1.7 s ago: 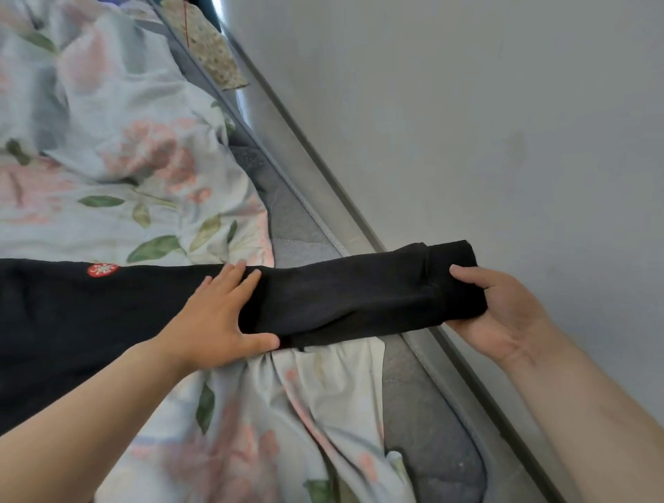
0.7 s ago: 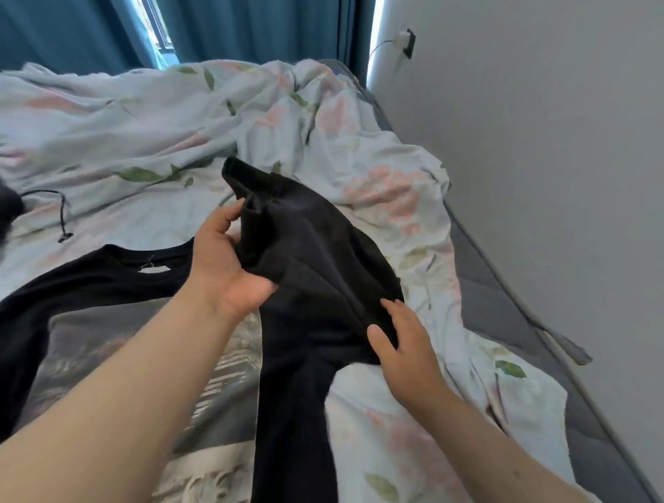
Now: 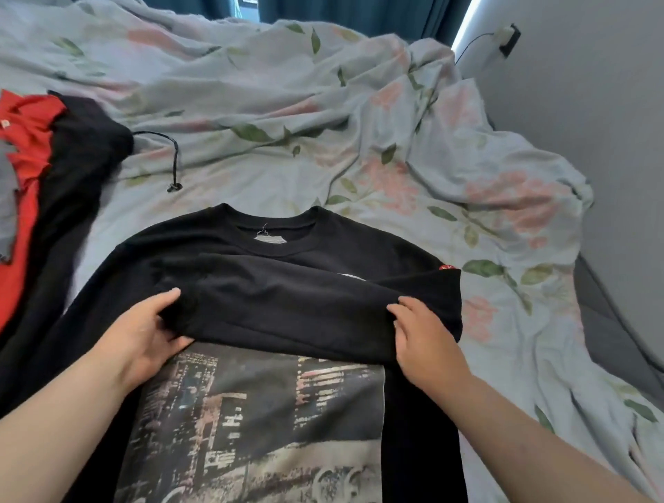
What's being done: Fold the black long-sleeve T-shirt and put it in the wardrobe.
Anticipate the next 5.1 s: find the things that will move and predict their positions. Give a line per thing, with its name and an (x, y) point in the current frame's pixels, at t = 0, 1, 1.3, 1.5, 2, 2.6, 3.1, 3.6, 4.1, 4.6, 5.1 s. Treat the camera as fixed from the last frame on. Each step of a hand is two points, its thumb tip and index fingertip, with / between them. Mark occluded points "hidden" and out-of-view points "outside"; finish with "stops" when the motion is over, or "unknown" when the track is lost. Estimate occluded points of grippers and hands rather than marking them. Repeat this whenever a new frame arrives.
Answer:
black long-sleeve printed T-shirt: (270, 384) (267, 385) (277, 391) (277, 391) (277, 391) (277, 391) (298, 411) (262, 426) (259, 412) (260, 404) (272, 397)
left hand: (183, 294)/(193, 290) (202, 267)/(203, 258) (260, 319)/(233, 273) (256, 324)/(225, 276) (255, 321)/(227, 277) (158, 369)/(145, 324) outside outside (66, 367)/(74, 386) (72, 324)/(60, 318) (113, 235)/(121, 224)
right hand: (396, 319)/(388, 299) (396, 249)/(393, 251) (337, 311)/(344, 276) (335, 325)/(344, 285) (337, 325)/(345, 287) (280, 357)/(283, 322) outside outside (136, 279)/(114, 244) (231, 369)/(250, 324) (408, 291)/(407, 282)

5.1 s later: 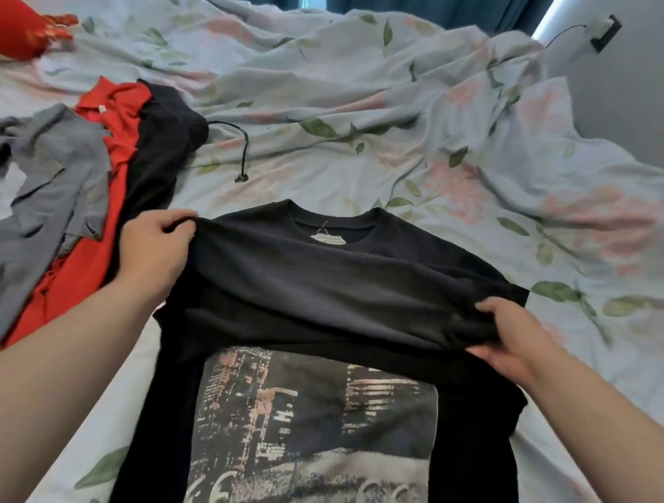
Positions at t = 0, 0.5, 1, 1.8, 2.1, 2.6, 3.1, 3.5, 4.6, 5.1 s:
black long-sleeve printed T-shirt: (316, 394) (325, 394) (333, 390) (350, 366) (342, 398) (318, 430) (304, 442) (307, 430) (312, 400) (312, 399)
left hand: (191, 222)/(198, 212) (217, 325)/(186, 317) (203, 355)/(200, 336) (228, 231)/(230, 229) (213, 235)/(207, 215) (154, 453)/(151, 478) (72, 466)/(74, 494) outside (241, 469)/(214, 419) (243, 280)/(252, 283)
right hand: (474, 309)/(473, 299) (351, 277)/(347, 263) (245, 230)/(257, 245) (232, 298)/(234, 285) (175, 432)/(174, 391) (470, 487)/(497, 470) outside outside (435, 276)/(434, 271) (491, 311)/(487, 321)

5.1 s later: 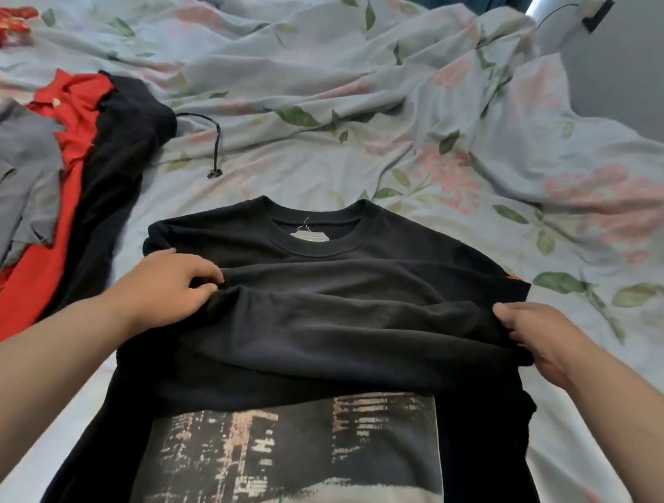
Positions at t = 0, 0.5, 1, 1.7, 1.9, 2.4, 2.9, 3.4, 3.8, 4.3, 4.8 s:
black long-sleeve printed T-shirt: (301, 410) (302, 405) (297, 408) (288, 408) (287, 409) (291, 414) (299, 412) (299, 412) (299, 412) (299, 412) (299, 451)
left hand: (215, 284)/(226, 287) (185, 224)/(184, 234) (282, 357)/(252, 301) (242, 373)/(237, 290) (208, 367)/(246, 310) (217, 268)/(212, 269) (264, 329)/(246, 281) (259, 341)/(241, 280) (259, 330)/(237, 277) outside outside
right hand: (490, 307)/(487, 318) (509, 274)/(507, 274) (488, 316)/(507, 345) (494, 333)/(489, 335) (531, 321)/(529, 321) (451, 295)/(447, 303) (388, 309)/(397, 275) (391, 332)/(413, 281) (398, 335)/(413, 287) outside outside

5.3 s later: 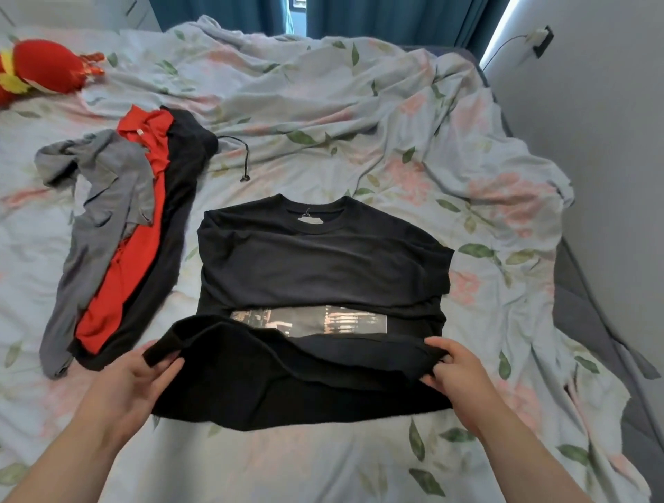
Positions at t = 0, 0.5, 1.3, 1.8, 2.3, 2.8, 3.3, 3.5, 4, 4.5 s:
black long-sleeve printed T-shirt: (316, 322) (309, 301) (316, 274) (316, 274) (316, 274) (319, 269) (370, 302) (396, 314) (349, 297) (295, 295)
left hand: (159, 371)/(169, 350) (182, 249)/(181, 259) (284, 269)/(272, 239) (278, 271)/(266, 242) (274, 271)/(264, 243) (280, 262)/(266, 235) (368, 304)/(360, 267) (401, 324)/(396, 284) (366, 268)/(381, 279) (247, 260)/(257, 270)
right hand: (439, 377)/(423, 349) (443, 252)/(438, 266) (379, 257)/(388, 235) (390, 266)/(400, 246) (387, 265)/(398, 245) (410, 271)/(417, 268) (480, 328)/(477, 298) (507, 349)/(505, 319) (389, 302)/(391, 249) (253, 301)/(255, 264)

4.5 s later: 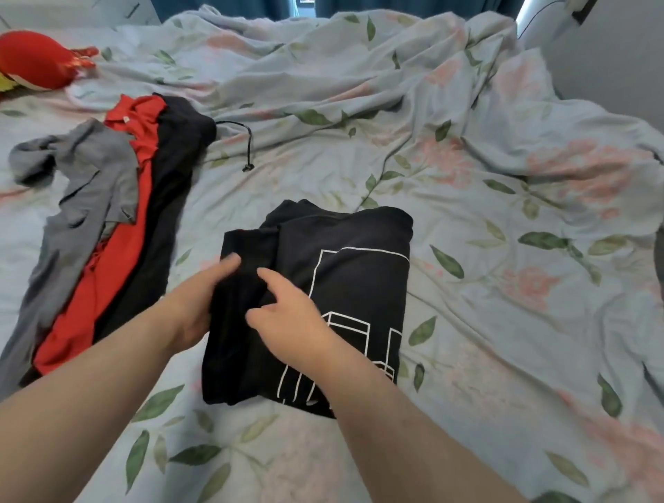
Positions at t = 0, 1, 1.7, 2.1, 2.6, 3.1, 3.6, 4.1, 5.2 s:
black long-sleeve printed T-shirt: (311, 306) (340, 336) (346, 336) (345, 335) (347, 429) (349, 432) outside hidden hidden
left hand: (245, 261)/(261, 275) (314, 258)/(285, 239) (296, 252)/(269, 259) (310, 300)/(294, 300) (302, 424)/(308, 424) (290, 405)/(293, 387) unknown
right hand: (253, 316)/(255, 266) (403, 339)/(422, 326) (408, 320)/(411, 324) (404, 327)/(404, 325) (416, 423)/(413, 405) (425, 424)/(428, 394) unknown

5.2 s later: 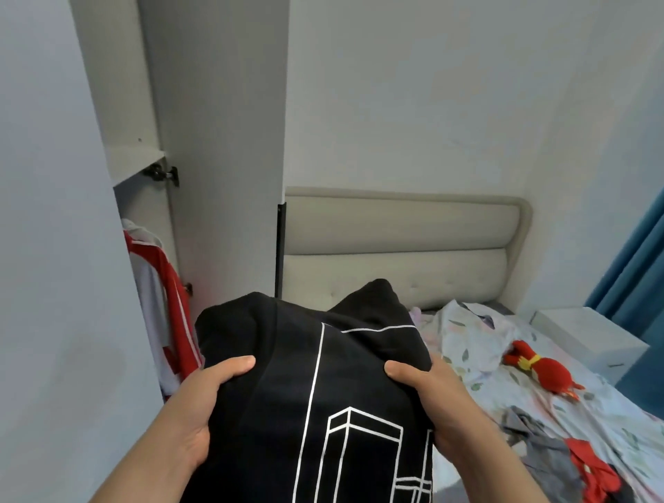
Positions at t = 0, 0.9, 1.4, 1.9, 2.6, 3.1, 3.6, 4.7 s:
black long-sleeve printed T-shirt: (314, 404) (251, 257) (219, 196) (184, 140) (121, 146) (113, 145) (114, 135) (94, 147)
left hand: (262, 366)/(258, 360) (212, 225)/(208, 228) (187, 184)/(170, 187) (148, 115)/(133, 114) (68, 72)/(24, 76) (159, 153)/(155, 169) (135, 122)/(102, 112) (75, 158)/(9, 116)
right hand: (384, 370)/(384, 344) (291, 227)/(293, 216) (242, 180)/(242, 161) (210, 121)/(208, 101) (134, 137)/(126, 137) (132, 139)/(122, 133) (116, 132)/(106, 130) (135, 137)/(138, 133)

